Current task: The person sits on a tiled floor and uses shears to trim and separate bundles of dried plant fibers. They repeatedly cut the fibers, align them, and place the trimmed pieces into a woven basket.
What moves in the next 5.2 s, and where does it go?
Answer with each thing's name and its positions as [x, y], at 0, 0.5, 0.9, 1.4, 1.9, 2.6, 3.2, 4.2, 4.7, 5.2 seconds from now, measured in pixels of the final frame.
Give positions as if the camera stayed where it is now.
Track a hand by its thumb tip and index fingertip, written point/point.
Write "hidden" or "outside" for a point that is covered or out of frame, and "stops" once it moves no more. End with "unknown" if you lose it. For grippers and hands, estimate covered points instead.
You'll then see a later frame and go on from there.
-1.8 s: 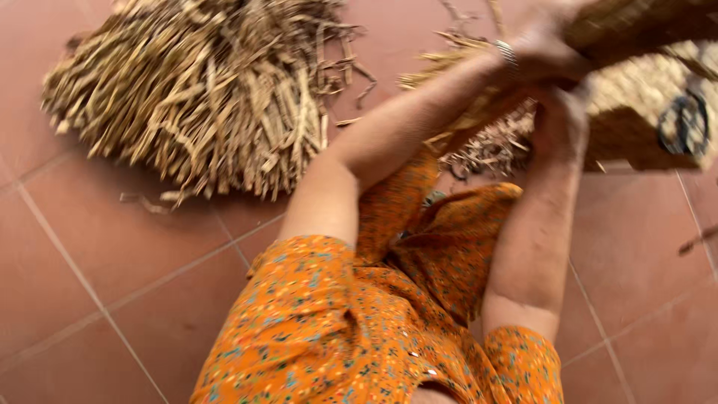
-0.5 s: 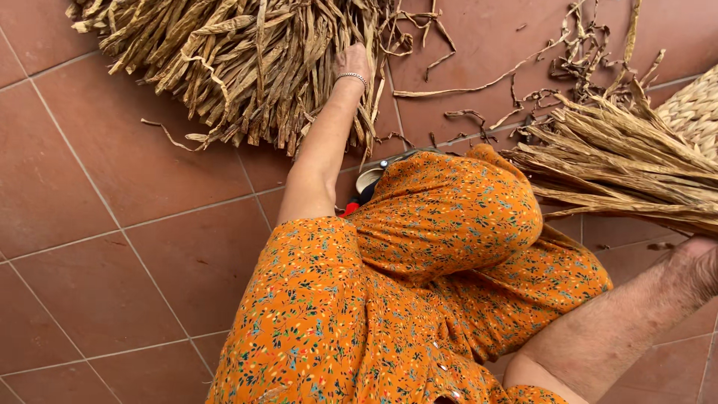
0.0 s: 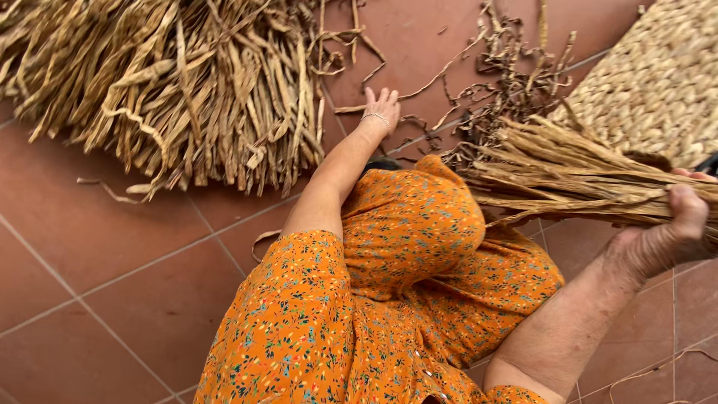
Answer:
small bundle of dried fibers: [639, 191] [657, 194] [621, 210] [597, 179] [574, 167] [524, 134] [549, 200] [532, 230] [518, 231] [509, 219]
black-handled shears: [709, 165] [709, 165] [709, 165] [709, 165] [709, 165] [709, 165] [709, 165] [709, 165] [692, 167] [689, 185]
single dried fiber strand: [426, 85] [480, 44] [526, 33] [588, 93] [581, 89] [566, 113] [556, 129] [527, 178] [529, 210] [521, 215]
left hand: [393, 115]/[398, 101] [429, 61]/[452, 55] [564, 111]/[572, 127] [551, 220]/[619, 110] [539, 202]/[591, 133] [513, 157]/[533, 110] [534, 206]/[527, 164] [516, 209]/[502, 200] [527, 224]/[526, 211] [521, 220]/[498, 208]
right hand: [678, 194]/[692, 185] [647, 181]/[680, 170] [592, 212]/[620, 173] [576, 184]/[599, 165] [568, 164]/[579, 142] [560, 200]/[566, 196] [551, 182]/[560, 187] [552, 224]/[577, 198] [689, 178]/outside [680, 174]/outside

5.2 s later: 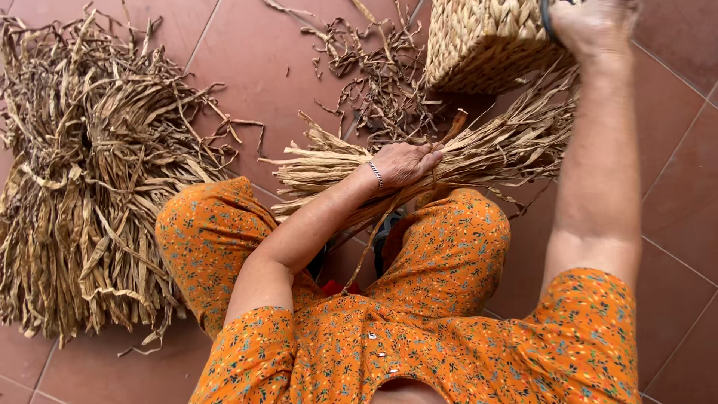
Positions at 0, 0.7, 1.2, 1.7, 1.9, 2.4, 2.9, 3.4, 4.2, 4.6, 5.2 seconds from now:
small bundle of dried fibers: [438, 160] [438, 179] [443, 176] [442, 176] [439, 171] [421, 126] [422, 131] [414, 133] [403, 135] [417, 153] [450, 174]
black-handled shears: [550, 16] [489, 155] [508, 162] [506, 153] [516, 148] [532, 192] [486, 204] [571, 199] [540, 10] [530, 47] [530, 47]
single dried fiber strand: [438, 151] [443, 165] [445, 165] [444, 160] [440, 159] hidden hidden hidden hidden [396, 128] [435, 153]
left hand: [442, 155]/[427, 158] [445, 172]/[431, 174] [448, 173]/[435, 168] [444, 169]/[429, 169] [443, 165]/[435, 159] [436, 118]/[421, 118] [436, 134]/[419, 132] [423, 121]/[413, 112] [397, 130]/[397, 122] [408, 136]/[421, 129] [436, 145]/[441, 122]
right hand: [539, 13]/outside [498, 179]/[496, 132] [519, 193]/[514, 141] [509, 164]/[502, 137] [529, 171]/[528, 136] [550, 227]/[528, 176] [547, 207]/[460, 191] [594, 214]/[540, 167] outside [404, 237]/[423, 205] [438, 197]/[449, 137]

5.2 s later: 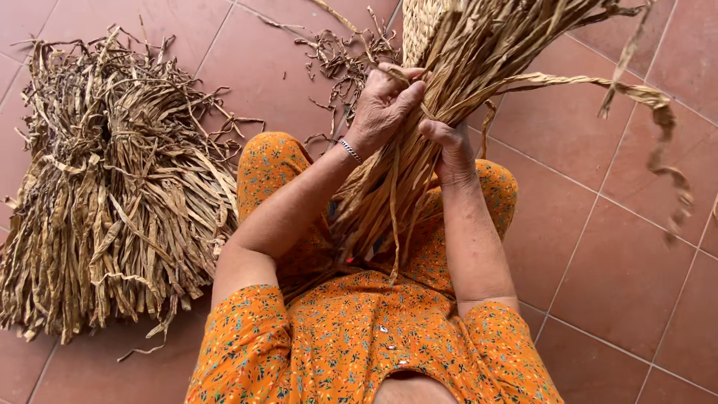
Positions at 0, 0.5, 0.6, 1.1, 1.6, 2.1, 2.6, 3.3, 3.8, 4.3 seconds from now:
small bundle of dried fibers: [432, 114] [434, 106] [433, 106] [421, 100] [424, 104] [432, 105] [437, 103] [438, 105] stops
single dried fiber strand: [417, 99] [398, 94] [396, 95] [400, 92] [401, 106] [398, 95] [397, 84] [406, 99] [407, 115] [411, 109]
left hand: [418, 88]/[420, 72] [415, 94]/[418, 84] [416, 92]/[421, 85] [405, 86]/[403, 85] [417, 90]/[407, 93] [399, 84]/[399, 85] [410, 101]/[418, 68] [394, 98]/[391, 90] [396, 119]/[396, 127] [402, 121]/[392, 113]
right hand: [423, 124]/[428, 89] [416, 107]/[426, 84] [415, 108]/[423, 83] [434, 113]/[430, 81] [412, 114]/[418, 78] [424, 109]/[422, 87] [426, 109]/[423, 92] [418, 108]/[420, 97] [420, 116]/[420, 109] [427, 109]/[425, 103]

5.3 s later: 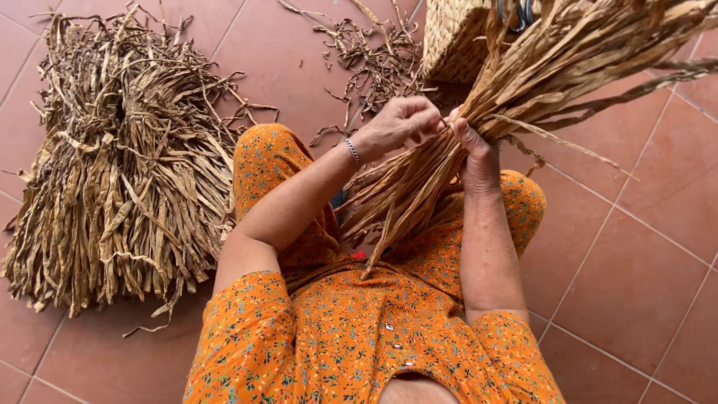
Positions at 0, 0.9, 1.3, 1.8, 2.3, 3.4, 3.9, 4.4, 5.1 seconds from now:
small bundle of dried fibers: [471, 121] [463, 121] [473, 123] [525, 114] [505, 102] [488, 88] [618, 132] [561, 137] [561, 137]
single dried fiber strand: [365, 11] [365, 11] [365, 11] [365, 11] [365, 11] [365, 11] [365, 11] [365, 11] [389, 44]
left hand: [435, 114]/[434, 125] [445, 105]/[436, 114] [436, 149]/[418, 137] [407, 119]/[407, 70] [422, 173]/[437, 118] [460, 90]/[467, 52] [367, 50]/[370, 53] [378, 85]/[382, 77] [389, 23]/[396, 11]
right hand: [460, 123]/[459, 114] [460, 126]/[449, 97] [477, 119]/[467, 97] [538, 96]/[532, 89] [524, 103]/[517, 82] [445, 128]/[470, 93] [609, 148]/[651, 128] [524, 188]/[552, 199] [442, 83]/[440, 64]

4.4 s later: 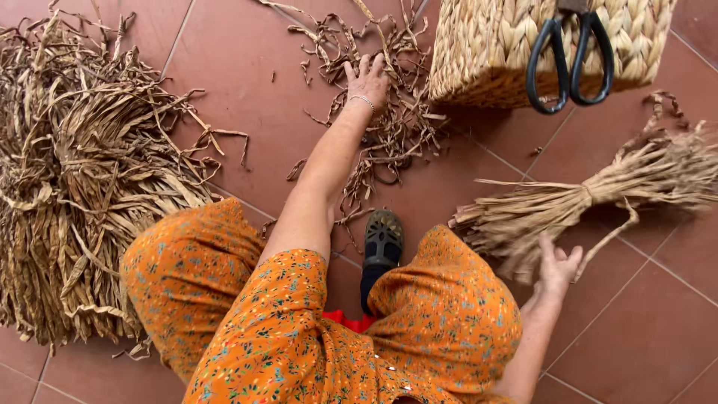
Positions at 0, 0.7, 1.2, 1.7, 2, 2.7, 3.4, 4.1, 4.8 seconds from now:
black-handled shears: [571, 28] [571, 28] [571, 28] [571, 28] [571, 28] [569, 5] [349, 215] [562, 42] [541, 103]
single dried fiber strand: [368, 20] [373, 99] [301, 136] [345, 170] [388, 148] [317, 130] [292, 140] [284, 135] [297, 149]
left hand: [380, 91]/[386, 78] [369, 76]/[382, 55] [273, 105]/[271, 83] [320, 144]/[319, 123] [360, 157]/[367, 156] [329, 104]/[342, 101] [317, 93]/[323, 101] [284, 83]/[288, 83] [281, 77]/[316, 92]
right hand: [542, 237]/[575, 248] [436, 174]/[438, 143] [375, 190]/[368, 201] [369, 182]/[373, 181] [447, 114]/[443, 122] [541, 33]/[571, 25] [385, 212]/[364, 151] [539, 55]/[585, 24] [435, 112]/[437, 68]

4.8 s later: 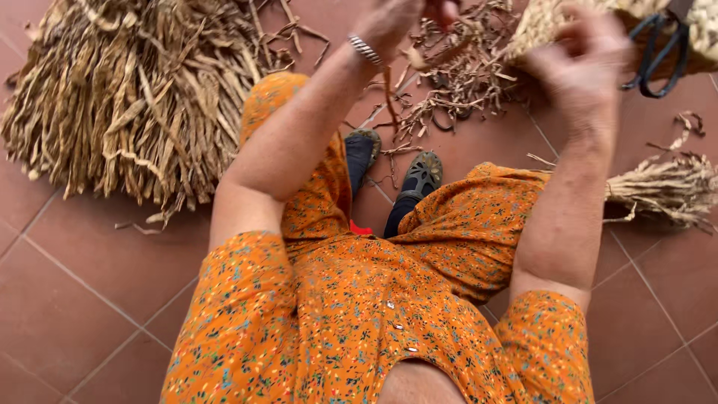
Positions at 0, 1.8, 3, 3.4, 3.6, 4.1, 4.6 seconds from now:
black-handled shears: [662, 39] [662, 39] [662, 39] [619, 72] [651, 44] [487, 38] [420, 50]
single dried fiber strand: [409, 54] [414, 10] [525, 157] [508, 153] stops
bundle of dried fibers with curly ends: [196, 39] [172, 27] hidden outside outside outside outside
left hand: outside/[454, 1] [252, 41]/[224, 24] unknown
right hand: [542, 56]/[560, 16] [555, 50]/[546, 52] [517, 118]/[529, 115] [640, 59]/[648, 62] [625, 49]/[687, 34] [499, 55]/[457, 43] [448, 55]/[400, 55]

